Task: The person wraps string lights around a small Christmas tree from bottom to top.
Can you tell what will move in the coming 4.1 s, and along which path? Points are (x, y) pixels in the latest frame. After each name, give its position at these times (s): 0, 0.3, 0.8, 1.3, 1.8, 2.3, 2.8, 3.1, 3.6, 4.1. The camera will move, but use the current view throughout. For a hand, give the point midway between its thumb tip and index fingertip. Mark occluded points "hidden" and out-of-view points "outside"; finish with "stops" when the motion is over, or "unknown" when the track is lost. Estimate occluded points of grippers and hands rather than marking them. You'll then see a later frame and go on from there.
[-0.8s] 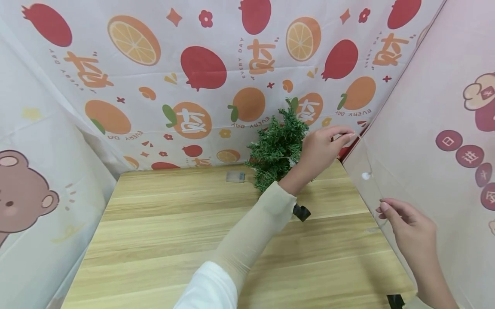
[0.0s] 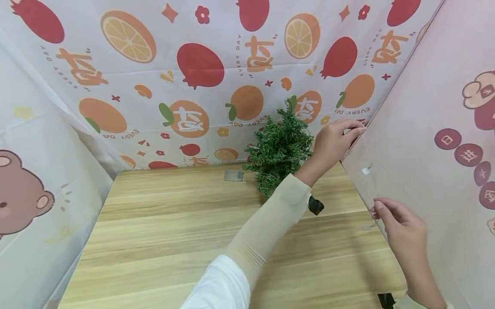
string lights with white bulbs: (367, 171) (359, 174) (366, 173) (359, 159) (353, 156) (339, 131) (330, 117) (325, 105) (314, 100) (291, 95)
left hand: (354, 128) (346, 135) (345, 147) (348, 147) (348, 138) (331, 113) (321, 92) (316, 81) (303, 79) (282, 79)
right hand: (364, 204) (363, 198) (366, 164) (357, 151) (341, 146) (320, 150) (311, 144) (308, 135) (297, 122) (269, 109)

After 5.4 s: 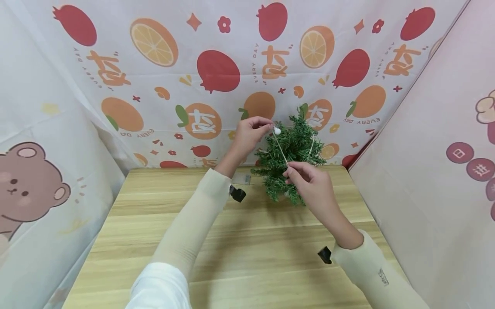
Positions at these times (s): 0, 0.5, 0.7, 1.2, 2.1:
string lights with white bulbs: (281, 144) (290, 154) (295, 152) (303, 154) (305, 162)
left hand: (261, 123) (264, 141) (268, 145) (277, 150) (284, 157)
right hand: (273, 167) (301, 171) (313, 165) (325, 160) (315, 170)

